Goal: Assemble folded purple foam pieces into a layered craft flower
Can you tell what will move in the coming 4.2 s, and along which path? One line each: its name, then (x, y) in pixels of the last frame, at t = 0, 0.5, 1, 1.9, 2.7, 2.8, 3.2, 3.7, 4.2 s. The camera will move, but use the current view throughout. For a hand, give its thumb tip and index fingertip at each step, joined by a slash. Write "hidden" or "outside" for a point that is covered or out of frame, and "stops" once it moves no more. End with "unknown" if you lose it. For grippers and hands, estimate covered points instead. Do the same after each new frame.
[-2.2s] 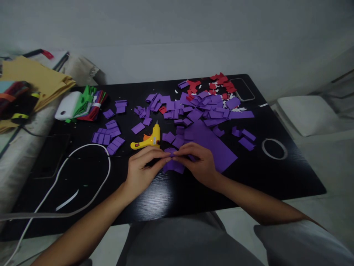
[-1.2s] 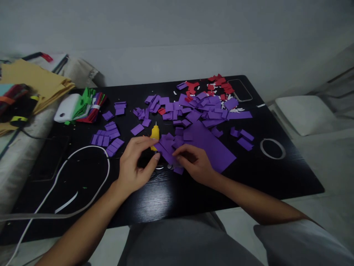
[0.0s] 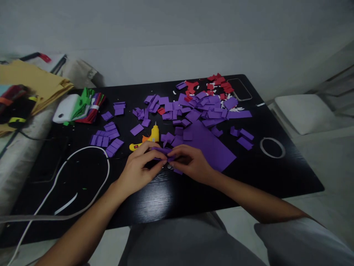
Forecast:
folded purple foam piece: (163, 151) (165, 148) (168, 145) (167, 146) (168, 145) (168, 146) (167, 143) (167, 148) (168, 147)
left hand: (163, 159)/(167, 160) (162, 160)/(156, 139) (166, 160)/(166, 161) (167, 159)/(167, 160) (169, 156)/(164, 155) (170, 158)/(163, 153) (168, 156)/(163, 153) (165, 157)/(160, 151) (164, 155)/(164, 151)
right hand: (170, 163)/(167, 157) (170, 162)/(173, 157) (172, 160)/(174, 154) (170, 159)/(172, 156) (171, 159)/(167, 157) (171, 159)/(167, 157) (173, 159)/(168, 158) (171, 158)/(170, 158) (170, 161)/(165, 161)

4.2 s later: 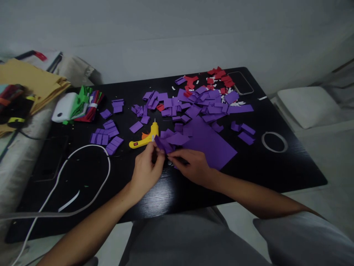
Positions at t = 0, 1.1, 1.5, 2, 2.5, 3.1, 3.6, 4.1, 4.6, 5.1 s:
right hand: (170, 158)/(165, 158) (169, 156)/(184, 146) (171, 156)/(183, 143) (170, 155)/(177, 137) (170, 156)/(177, 137) (170, 155)/(172, 140) stops

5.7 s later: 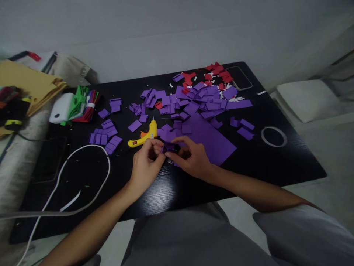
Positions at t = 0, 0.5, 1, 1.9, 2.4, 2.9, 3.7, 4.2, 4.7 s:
folded purple foam piece: (171, 147) (172, 148) (172, 149) (168, 145) (169, 150) (171, 150) (163, 146) stops
left hand: (164, 151)/(163, 146) (166, 153)/(167, 146) (171, 153)/(167, 148) (171, 151)/(167, 150) (168, 155)/(166, 150) (168, 155)/(165, 147) (169, 148)/(163, 146) stops
right hand: (167, 154)/(171, 144) (175, 151)/(173, 147) (175, 153)/(173, 144) (170, 152)/(171, 150) (168, 156)/(170, 149) (168, 153)/(169, 147) stops

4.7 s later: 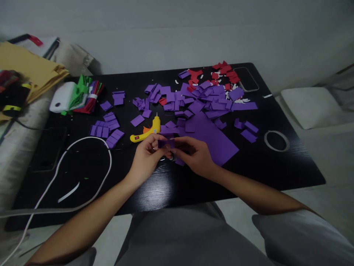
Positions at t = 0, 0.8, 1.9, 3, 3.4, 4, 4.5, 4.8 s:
folded purple foam piece: (166, 143) (175, 143) (172, 147) (177, 141) (176, 141) (171, 139) stops
left hand: (173, 146)/(165, 142) (173, 155)/(173, 145) (163, 153)/(168, 143) (171, 148)/(168, 143) (171, 148)/(170, 147) (168, 143)/(165, 145) (168, 145)/(166, 142) (171, 147)/(166, 146)
right hand: (171, 151)/(169, 141) (176, 148)/(179, 140) (181, 142)/(174, 142) (173, 147)/(174, 143) stops

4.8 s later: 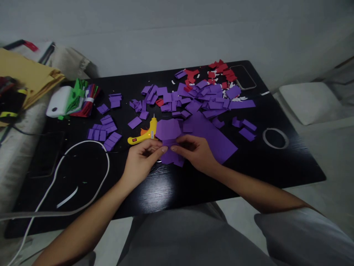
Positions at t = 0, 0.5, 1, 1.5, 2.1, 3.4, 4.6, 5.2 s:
left hand: (169, 148)/(164, 148) (168, 148)/(164, 152) (166, 147)/(160, 155) (168, 149)/(160, 154) (167, 149)/(160, 156) (167, 147)/(165, 154) (168, 149)/(165, 150) (168, 150)/(167, 147)

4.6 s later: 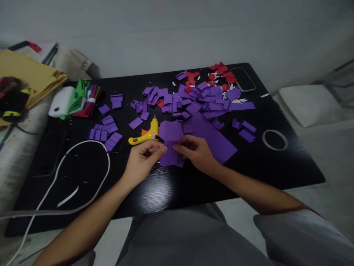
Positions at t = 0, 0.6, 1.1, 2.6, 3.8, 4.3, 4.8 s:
folded purple foam piece: (171, 144) (174, 143) (172, 154) (175, 152) (174, 155) (171, 153) (170, 156)
left hand: (168, 149)/(165, 150) (169, 151)/(167, 148) (159, 148)/(163, 150) (169, 152)/(166, 157) (171, 156)/(169, 156) (170, 151)/(165, 156) (171, 155)/(163, 162)
right hand: (171, 148)/(176, 149) (170, 150)/(171, 146) (173, 146)/(172, 148) (170, 152)/(172, 150) (169, 154)/(171, 151) (170, 153)/(171, 152) (169, 156)/(175, 156)

